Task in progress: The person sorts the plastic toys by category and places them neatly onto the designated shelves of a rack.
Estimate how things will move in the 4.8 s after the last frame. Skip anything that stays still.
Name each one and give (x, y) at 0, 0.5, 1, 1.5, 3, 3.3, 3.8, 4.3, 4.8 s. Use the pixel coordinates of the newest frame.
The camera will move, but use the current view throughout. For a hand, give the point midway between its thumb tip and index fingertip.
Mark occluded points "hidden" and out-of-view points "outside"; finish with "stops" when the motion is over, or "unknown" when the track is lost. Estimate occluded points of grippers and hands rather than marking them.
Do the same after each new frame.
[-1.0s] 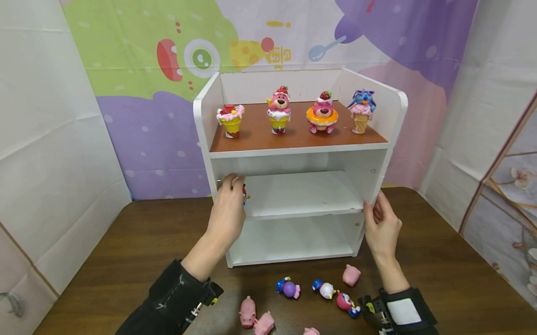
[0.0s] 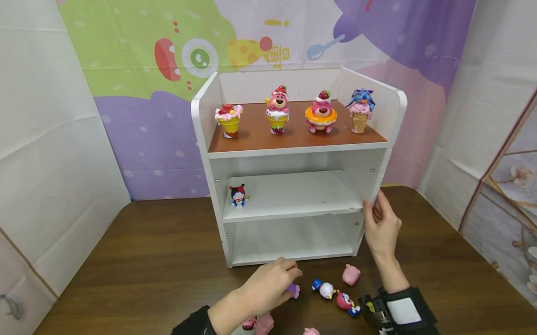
cat figurine with purple hat: (293, 290) (295, 291) (296, 292) (290, 281) (285, 284) stops
left hand: (293, 278) (288, 291) (292, 286) (290, 280) (285, 277) stops

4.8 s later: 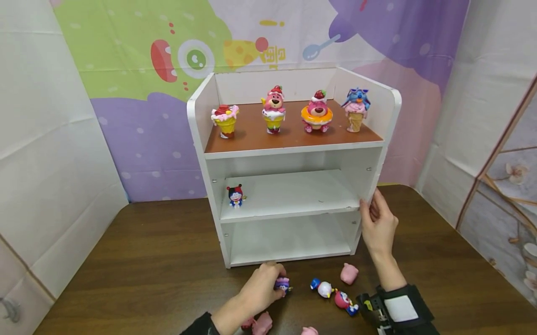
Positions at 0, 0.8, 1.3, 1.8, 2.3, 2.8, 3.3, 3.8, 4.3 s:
cat figurine with purple hat: (283, 285) (288, 266) (285, 236) (278, 200) (275, 192) stops
left hand: (282, 280) (287, 261) (284, 232) (279, 200) (276, 193) (274, 192) (272, 185) (281, 199) (318, 255)

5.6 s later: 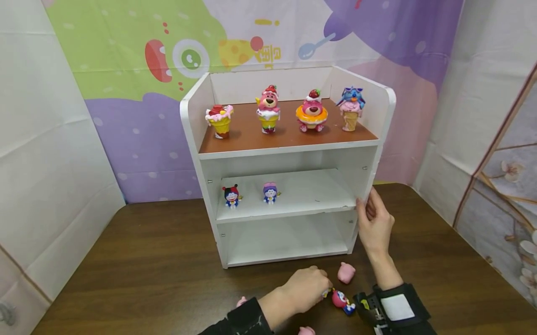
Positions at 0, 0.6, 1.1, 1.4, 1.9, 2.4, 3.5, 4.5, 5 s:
cat figurine with white horned hat: (325, 293) (317, 282) (312, 284) (311, 284) (314, 282) (314, 282) (312, 234) (310, 187) (311, 185)
left hand: (318, 288) (315, 273) (307, 276) (307, 275) (310, 278) (308, 277) (310, 230) (309, 186) (309, 184)

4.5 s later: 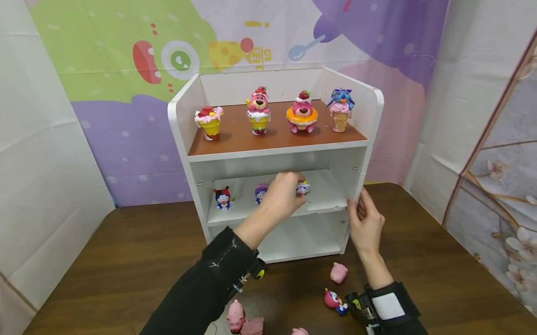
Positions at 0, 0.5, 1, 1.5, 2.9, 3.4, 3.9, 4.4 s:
left hand: (300, 187) (301, 185) (300, 186) (298, 180) (200, 204) stops
right hand: (346, 191) (347, 191) (347, 191) (347, 191) (347, 192) (346, 191) (347, 193) (346, 211)

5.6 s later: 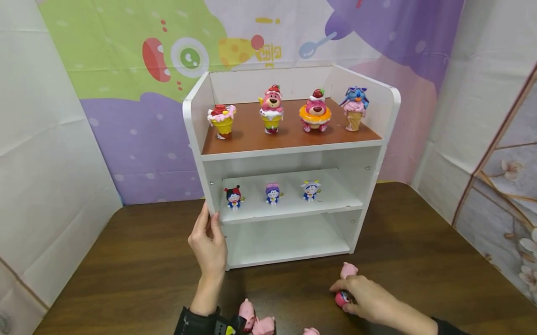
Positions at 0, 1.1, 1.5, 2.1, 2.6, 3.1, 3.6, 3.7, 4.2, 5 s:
cat figurine with pink-red hat: (343, 299) (323, 289) (328, 295) (326, 298) (327, 301) (324, 299) (328, 286) (329, 281) (343, 239) (348, 188)
right hand: (331, 293) (316, 284) (319, 289) (319, 290) (318, 297) (315, 295) (318, 279) (318, 274) (331, 235) (337, 186)

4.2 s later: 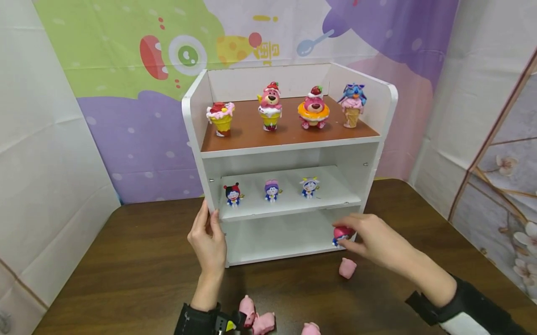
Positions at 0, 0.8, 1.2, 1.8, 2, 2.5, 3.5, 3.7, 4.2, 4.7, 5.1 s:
cat figurine with pink-red hat: (341, 235) (346, 185) (342, 184) (341, 184) (340, 184) (342, 184) stops
right hand: (329, 232) (335, 183) (334, 181) (332, 180) (333, 181) (334, 179) (336, 227) (333, 245) (338, 269) stops

